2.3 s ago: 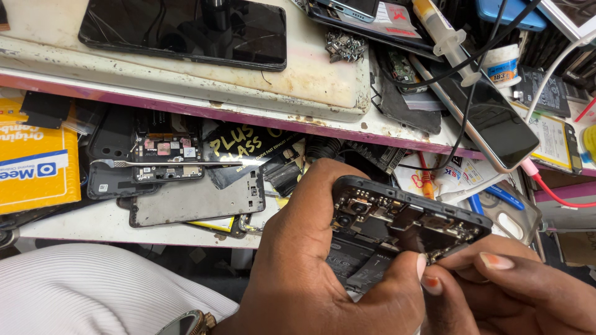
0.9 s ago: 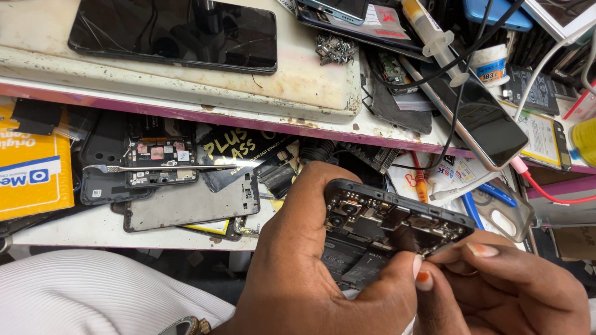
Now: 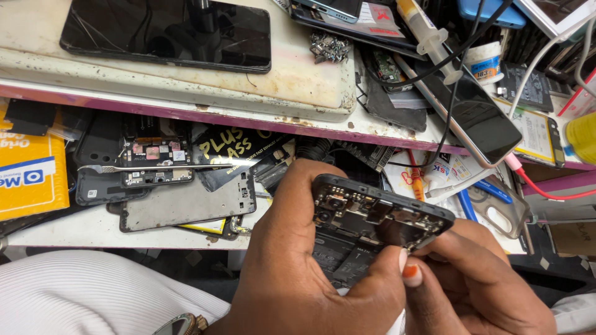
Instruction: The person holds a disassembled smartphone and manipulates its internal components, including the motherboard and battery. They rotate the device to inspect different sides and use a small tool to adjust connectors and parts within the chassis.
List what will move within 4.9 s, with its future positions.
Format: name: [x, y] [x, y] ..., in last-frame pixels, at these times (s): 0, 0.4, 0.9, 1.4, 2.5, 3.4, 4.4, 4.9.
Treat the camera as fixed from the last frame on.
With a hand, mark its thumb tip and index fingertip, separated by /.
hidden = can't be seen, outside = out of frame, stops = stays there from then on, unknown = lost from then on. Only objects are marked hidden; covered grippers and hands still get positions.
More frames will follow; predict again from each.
disassembled smartphone with exposed motherboard and battery: [368, 231] [362, 230] [378, 231] [414, 246] [433, 267] [413, 260] [347, 231] [343, 237]
left hand: [399, 261]/[369, 200] [393, 262]/[361, 198] [398, 254]/[369, 201] [418, 267]/[378, 227] [414, 279]/[394, 233] [416, 271]/[386, 232] [366, 250]/[333, 210] [373, 236]/[339, 194]
right hand: [412, 263]/[431, 234] [403, 261]/[422, 231] [417, 256]/[427, 226] [423, 257]/[433, 242] [425, 266]/[433, 246] [420, 269]/[430, 250] [456, 256]/[510, 193] [459, 237]/[470, 208]

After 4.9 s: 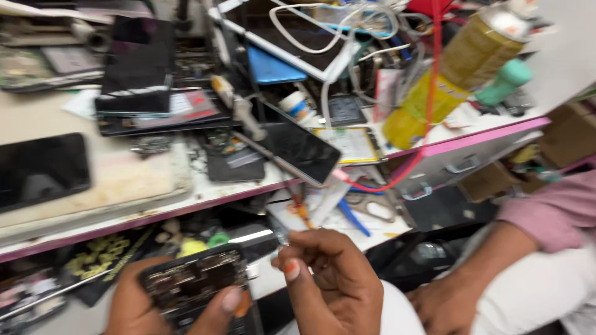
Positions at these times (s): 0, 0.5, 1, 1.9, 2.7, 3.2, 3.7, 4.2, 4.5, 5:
disassembled smartphone with exposed motherboard and battery: [205, 300] [201, 313] [203, 296] [218, 294] [217, 295] [224, 289] [214, 291] [206, 295] stops
left hand: [232, 286]/[194, 263] [227, 295]/[168, 267] [228, 300]/[127, 260] [225, 304]/[202, 271] [224, 302]/[198, 277] [230, 299]/[206, 256] [220, 287]/[194, 240] [217, 287]/[190, 237] [216, 286]/[197, 235] [211, 294]/[186, 231]
right hand: [292, 260]/[299, 232] [247, 303]/[253, 288] [243, 306]/[251, 283] [242, 308]/[248, 279] [240, 311]/[246, 281] [247, 309]/[250, 285] [262, 293]/[258, 262] [266, 291]/[261, 270] [266, 289]/[264, 267] [260, 291]/[257, 277]

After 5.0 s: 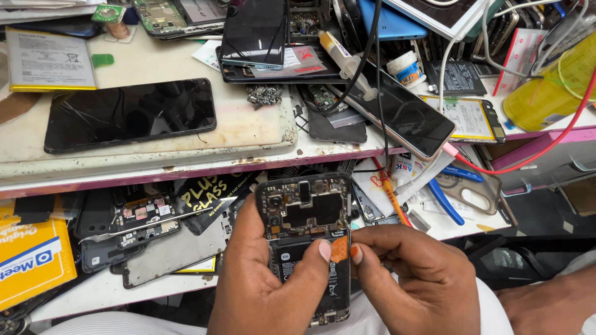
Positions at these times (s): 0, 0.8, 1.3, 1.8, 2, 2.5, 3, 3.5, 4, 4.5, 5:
disassembled smartphone with exposed motherboard and battery: [307, 247] [314, 253] [318, 257] [319, 256] [316, 257] [311, 252] [294, 241] [292, 235] [279, 218] [282, 208] [288, 198]
left hand: [323, 247]/[301, 180] [329, 258]/[321, 201] [330, 263]/[325, 208] [331, 262]/[326, 214] [328, 265]/[323, 212] [329, 254]/[308, 207] [313, 244]/[291, 199] [473, 254]/[445, 211] [583, 207]/outside outside outside
right hand: [358, 256]/[354, 241] [362, 253]/[358, 244] [370, 248]/[361, 237] [367, 254]/[361, 236] [364, 255]/[358, 239] [356, 251]/[354, 245] [359, 237]/[364, 217] outside outside outside [566, 215]/[584, 194]

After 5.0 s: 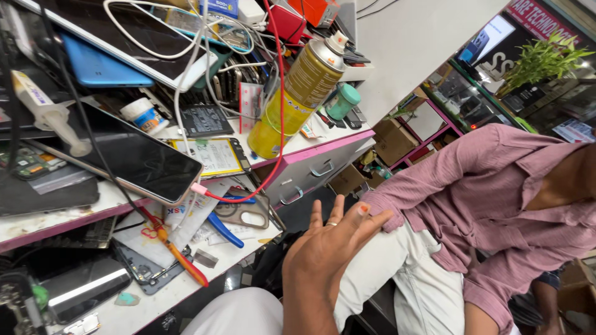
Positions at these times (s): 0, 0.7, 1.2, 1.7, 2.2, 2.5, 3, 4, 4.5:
disassembled smartphone with exposed motherboard and battery: [17, 307] [64, 307] outside outside outside outside outside outside outside
left hand: [351, 233]/[383, 213] [84, 311]/[81, 267] outside/[54, 293] outside/[21, 314] outside outside outside outside outside
right hand: [293, 232]/[301, 212] [169, 311]/[159, 291] [145, 314]/[138, 300] [126, 327]/[121, 308] [130, 330]/[122, 311] [129, 328]/[127, 294] outside/[83, 320] outside outside

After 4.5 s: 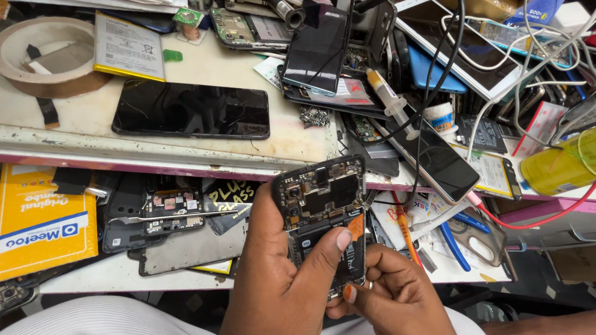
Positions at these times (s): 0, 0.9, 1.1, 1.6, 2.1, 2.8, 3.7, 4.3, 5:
disassembled smartphone with exposed motherboard and battery: [323, 228] [326, 232] [325, 233] [321, 234] [318, 237] [308, 243] [304, 242] [302, 242] [309, 232]
left hand: [342, 233]/[314, 171] [319, 234]/[317, 179] [319, 232]/[319, 179] [316, 232]/[314, 180] [331, 238]/[322, 185] [322, 239]/[314, 190] [327, 243]/[311, 191] [330, 245]/[315, 192] [321, 216]/[308, 177]
right hand: [351, 288]/[347, 273] [343, 294]/[341, 273] [344, 296]/[342, 274] [342, 296]/[339, 276] [337, 299]/[336, 278] [333, 301]/[336, 288] [332, 295]/[333, 279] [329, 295]/[332, 273] [348, 297]/[340, 260]

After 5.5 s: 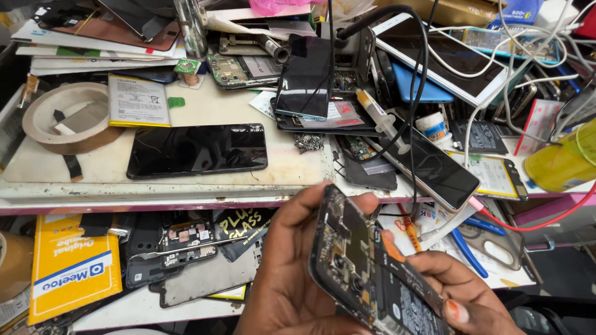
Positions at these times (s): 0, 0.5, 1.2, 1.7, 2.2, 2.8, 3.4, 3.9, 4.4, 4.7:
disassembled smartphone with exposed motherboard and battery: [374, 274] [298, 302] [334, 294] [352, 294] [353, 294] [351, 295] [351, 294] [349, 294] [346, 291] [345, 291]
left hand: [365, 317]/[327, 192] [339, 318]/[365, 233] [357, 312]/[343, 229] [372, 307]/[362, 244] [374, 307]/[359, 249] [373, 307]/[357, 255] [371, 307]/[354, 256] [369, 305]/[353, 255] [365, 303]/[348, 252] [366, 300]/[347, 252]
right hand: [452, 301]/[408, 263] [428, 323]/[359, 283] [413, 314]/[382, 275] [404, 322]/[392, 314] [398, 322]/[390, 312] [396, 321]/[389, 313] [395, 323]/[391, 315] [392, 322]/[390, 317] [388, 317]/[388, 310] [388, 311]/[389, 302]

